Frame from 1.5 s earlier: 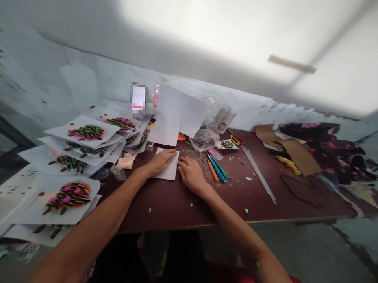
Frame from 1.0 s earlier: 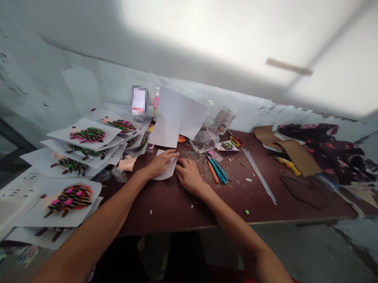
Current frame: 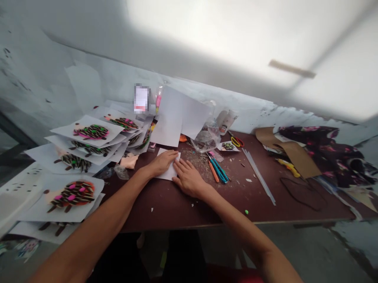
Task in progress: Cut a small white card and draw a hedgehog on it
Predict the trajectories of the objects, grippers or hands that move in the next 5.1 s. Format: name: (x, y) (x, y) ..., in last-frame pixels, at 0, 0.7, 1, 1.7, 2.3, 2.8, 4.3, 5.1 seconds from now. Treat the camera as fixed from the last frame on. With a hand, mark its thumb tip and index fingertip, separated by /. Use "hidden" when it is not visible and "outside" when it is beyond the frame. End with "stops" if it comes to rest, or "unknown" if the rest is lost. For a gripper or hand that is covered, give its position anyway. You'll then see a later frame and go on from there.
small white card: (168, 165) (167, 165) (168, 166) (171, 167) (166, 166) (166, 165) (167, 174) (165, 173)
teal utility knife: (218, 169) (218, 169) (218, 169) (219, 168) (217, 163) (216, 161) (196, 164) (197, 165)
left hand: (171, 160)/(179, 155) (177, 163)/(180, 154) (176, 164)/(176, 152) (175, 163)/(177, 153) (175, 165)/(181, 159) (178, 164)/(179, 156) (172, 157)/(173, 158) (175, 161)/(176, 164)
right hand: (172, 177)/(172, 164) (176, 170)/(177, 160) (174, 164)/(176, 154) (204, 165)/(206, 164) (212, 164)/(217, 166) (215, 160)/(214, 159) (196, 161)/(196, 163) (198, 161)/(196, 163)

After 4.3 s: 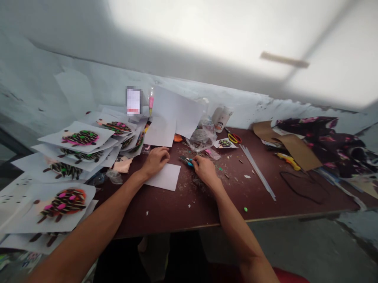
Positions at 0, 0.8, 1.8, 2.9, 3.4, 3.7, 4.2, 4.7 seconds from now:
small white card: (163, 175) (160, 174) (159, 171) (158, 165) stops
teal utility knife: (191, 164) (192, 164) (191, 172) (190, 171) (190, 171) (191, 172) (190, 173) (187, 173)
left hand: (167, 158)/(169, 159) (170, 162)/(172, 165) (174, 166)/(177, 158) (172, 167)/(176, 157) (174, 168)/(176, 158) (171, 163)/(176, 158) stops
right hand: (192, 161)/(193, 162) (194, 161)/(193, 162) (191, 168)/(192, 169) (189, 173)/(190, 171) (188, 174)/(190, 172) (189, 175)/(191, 173) (187, 175)/(189, 174) (184, 175)/(186, 173)

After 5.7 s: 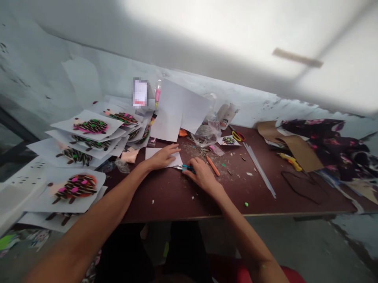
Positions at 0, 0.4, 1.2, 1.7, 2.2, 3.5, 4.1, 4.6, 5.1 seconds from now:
teal utility knife: (186, 168) (184, 168) (179, 167) (177, 169) (179, 168) (186, 164) (187, 166) (188, 166) (184, 168)
left hand: (174, 158)/(181, 150) (171, 158)/(180, 150) (170, 158)/(180, 149) (170, 158)/(180, 149) (170, 156)/(181, 147) (166, 151)/(174, 148) (169, 154)/(173, 150) (174, 154)/(179, 153) (177, 157)/(181, 152)
right hand: (183, 171)/(187, 168) (181, 170)/(184, 168) (176, 171)/(180, 168) (175, 173)/(179, 169) (176, 172)/(180, 169) (184, 165)/(188, 165) (184, 168)/(188, 167) (185, 168)/(189, 166) (181, 171)/(186, 169)

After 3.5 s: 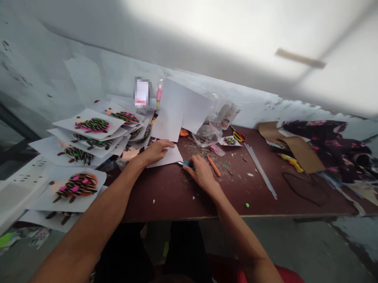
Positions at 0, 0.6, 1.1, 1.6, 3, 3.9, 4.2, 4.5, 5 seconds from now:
teal utility knife: (187, 164) (187, 166) (188, 166) (184, 169) (176, 173) (179, 172) (198, 162) (204, 160) (217, 168)
left hand: (167, 150)/(176, 148) (170, 154)/(174, 150) (175, 154)/(180, 153) (178, 156)/(182, 152) (179, 156)/(182, 152) (178, 156)/(181, 149) (172, 153)/(179, 147) (173, 154)/(179, 149) (170, 154)/(168, 146)
right hand: (185, 165)/(189, 165) (185, 168)/(189, 167) (186, 168)/(190, 166) (182, 171)/(187, 169) (174, 176)/(178, 172) (180, 174)/(185, 173) (200, 165)/(201, 164) (206, 162)/(207, 160) (177, 153)/(186, 151)

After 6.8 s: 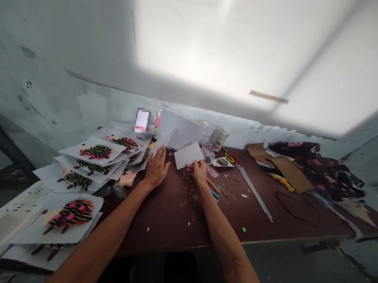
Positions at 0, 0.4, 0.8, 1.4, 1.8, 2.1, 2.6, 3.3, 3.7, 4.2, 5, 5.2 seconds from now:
small white card: (189, 156) (174, 149) (184, 145) (168, 142) (175, 144) (173, 153) (181, 152) (169, 146) (172, 144) (158, 197) (167, 192) (167, 195)
small white card: hidden hidden hidden hidden (165, 145) (164, 154) (165, 150) (157, 145) stops
white half sheet of paper: (162, 141) (160, 139) (161, 142) (155, 146) (156, 147) (164, 151) stops
orange pen: (213, 186) (213, 186) (213, 186) (213, 186) (213, 186) (213, 186) (213, 186) (213, 186) (213, 186) (213, 186) (207, 181) (208, 174)
left hand: (167, 161)/(166, 147) (165, 161)/(164, 147) (166, 166)/(165, 158) (166, 165)/(171, 164) (162, 150)/(158, 150) (161, 150)/(161, 153) (157, 154)/(159, 155) (167, 163)/(167, 163) (161, 158)/(161, 157) (169, 172)/(169, 171) (158, 173)/(161, 172) (158, 175)/(158, 175)
right hand: (193, 160)/(193, 161) (175, 153)/(177, 153) (188, 148)/(188, 148) (173, 143)/(176, 147) (177, 145)/(180, 150) (178, 149)/(182, 154) (186, 155)/(186, 159) (174, 140)/(175, 145) (180, 147)/(181, 152) (176, 188)/(174, 191) (207, 177)/(209, 181) (209, 175)/(208, 175)

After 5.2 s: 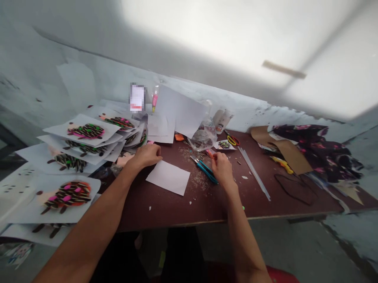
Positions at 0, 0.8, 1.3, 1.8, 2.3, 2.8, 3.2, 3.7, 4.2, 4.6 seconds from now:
teal utility knife: (205, 171) (202, 166) (207, 164) (213, 163) (209, 164) stops
orange pen: (211, 156) (208, 161) (213, 160) (217, 160) (215, 157) (173, 157) (172, 157) (168, 160) stops
left hand: (159, 157)/(159, 157) (160, 165)/(162, 164) (160, 165)/(164, 164) (160, 166)/(164, 164) stops
right hand: (212, 158)/(211, 158) (205, 169)/(211, 161) (208, 167)/(216, 157) (215, 167)/(222, 160) (215, 161)/(214, 154) (168, 161)/(167, 156) (173, 154)/(171, 162) (164, 163)/(165, 168) stops

